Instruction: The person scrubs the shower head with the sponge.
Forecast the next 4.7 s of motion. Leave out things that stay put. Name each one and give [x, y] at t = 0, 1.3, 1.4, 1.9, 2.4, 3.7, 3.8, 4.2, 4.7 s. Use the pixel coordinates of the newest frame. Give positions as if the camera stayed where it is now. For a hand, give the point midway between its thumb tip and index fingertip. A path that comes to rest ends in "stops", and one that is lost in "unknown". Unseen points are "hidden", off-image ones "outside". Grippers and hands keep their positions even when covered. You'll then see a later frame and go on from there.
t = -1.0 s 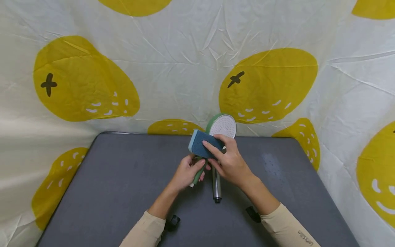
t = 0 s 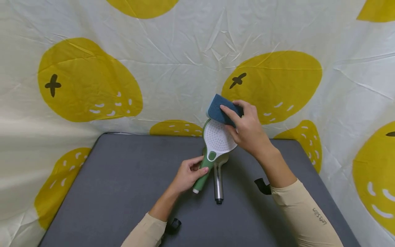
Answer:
green and white shower head: [215, 149] [208, 144] [208, 145] [207, 145] [207, 145] [204, 147] [204, 147] [202, 145] [204, 140]
blue sponge: [225, 111] [207, 137] [208, 135] [216, 118] [215, 128] [222, 115] [222, 115] [215, 136] [210, 147]
right hand: [227, 118] [211, 144] [211, 141] [220, 123] [218, 134] [225, 121] [226, 121] [219, 142] [215, 153]

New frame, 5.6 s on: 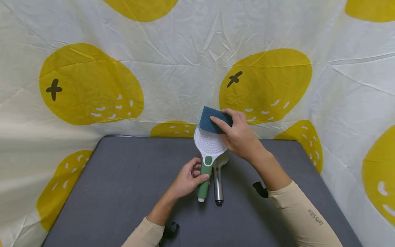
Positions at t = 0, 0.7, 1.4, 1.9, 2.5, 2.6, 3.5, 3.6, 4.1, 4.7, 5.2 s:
green and white shower head: [209, 151] [206, 142] [207, 146] [208, 148] [206, 140] [204, 140] [203, 140] [201, 139] [198, 139] [193, 143] [188, 144]
blue sponge: [215, 121] [203, 150] [210, 128] [214, 117] [203, 148] [204, 152] [220, 122] [218, 126] [210, 140] [216, 126] [221, 136]
left hand: [212, 171] [211, 163] [211, 166] [212, 168] [211, 163] [210, 161] [210, 160] [210, 158] [208, 154] [201, 152] [193, 149]
right hand: [219, 127] [208, 156] [214, 134] [217, 124] [209, 155] [209, 158] [224, 129] [221, 134] [215, 146] [219, 132] [226, 143]

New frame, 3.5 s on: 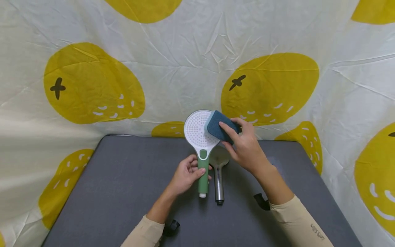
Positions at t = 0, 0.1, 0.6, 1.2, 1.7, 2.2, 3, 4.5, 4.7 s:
green and white shower head: [203, 145] [202, 143] [198, 143] [193, 147] [188, 149] [189, 150] [192, 153] [201, 134] [200, 134]
blue sponge: [222, 127] [219, 132] [211, 145] [217, 131] [221, 142] [231, 147] [237, 153] [211, 148] [209, 149]
left hand: [210, 165] [209, 163] [207, 159] [201, 157] [193, 154] [192, 154] [190, 146] [198, 131] [197, 130]
right hand: [225, 135] [222, 139] [215, 152] [220, 138] [227, 149] [236, 154] [243, 157] [217, 153] [215, 156]

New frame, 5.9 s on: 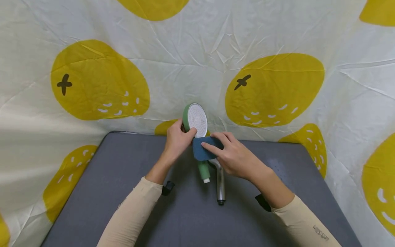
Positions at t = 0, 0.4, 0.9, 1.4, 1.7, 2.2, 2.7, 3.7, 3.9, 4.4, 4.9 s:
green and white shower head: [198, 134] [194, 135] [198, 137] [198, 136] [198, 135] [197, 135] [195, 134] [192, 133] [191, 132] [185, 129] [190, 128]
blue sponge: [208, 148] [203, 170] [205, 158] [206, 160] [205, 170] [209, 148] [207, 156] [206, 145] [205, 143] [208, 165] [205, 155]
left hand: [196, 127] [193, 128] [196, 130] [194, 128] [194, 126] [193, 127] [190, 128] [186, 128] [185, 127] [178, 124] [183, 124]
right hand: [214, 152] [210, 171] [211, 161] [212, 165] [213, 175] [216, 154] [214, 162] [213, 152] [212, 150] [215, 171] [213, 160]

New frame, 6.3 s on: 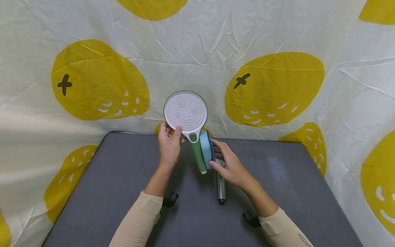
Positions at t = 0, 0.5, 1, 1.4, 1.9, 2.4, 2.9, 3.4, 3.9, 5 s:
green and white shower head: [190, 128] [190, 127] [192, 129] [192, 133] [198, 137] [193, 136] [189, 136] [188, 145] stops
blue sponge: [207, 149] [211, 160] [211, 154] [210, 171] [211, 154] [217, 173] [215, 168] [210, 175] [222, 164] [221, 168]
left hand: [181, 122] [180, 123] [183, 125] [183, 130] [190, 126] [183, 127] [175, 124] [180, 128] [176, 125] [186, 132]
right hand: [214, 152] [218, 164] [216, 160] [216, 175] [218, 159] [225, 176] [222, 173] [217, 179] [230, 170] [229, 174]

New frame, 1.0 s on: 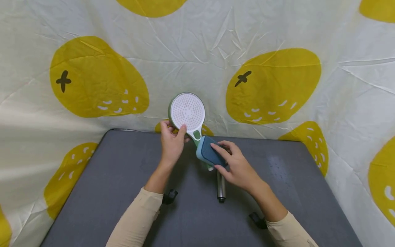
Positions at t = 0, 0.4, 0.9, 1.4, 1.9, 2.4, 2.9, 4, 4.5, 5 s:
green and white shower head: [193, 127] [193, 131] [199, 135] [194, 134] [190, 134] [188, 143] [186, 144] [188, 145] [195, 145] [199, 144]
blue sponge: [212, 152] [211, 169] [211, 152] [217, 171] [216, 166] [211, 173] [222, 162] [222, 166] [222, 163] [215, 155]
left hand: [184, 123] [184, 128] [191, 124] [184, 125] [176, 122] [181, 126] [177, 123] [187, 130] [198, 137] [198, 136]
right hand: [217, 158] [216, 173] [218, 157] [225, 174] [223, 171] [218, 177] [231, 168] [230, 172] [230, 168] [222, 160]

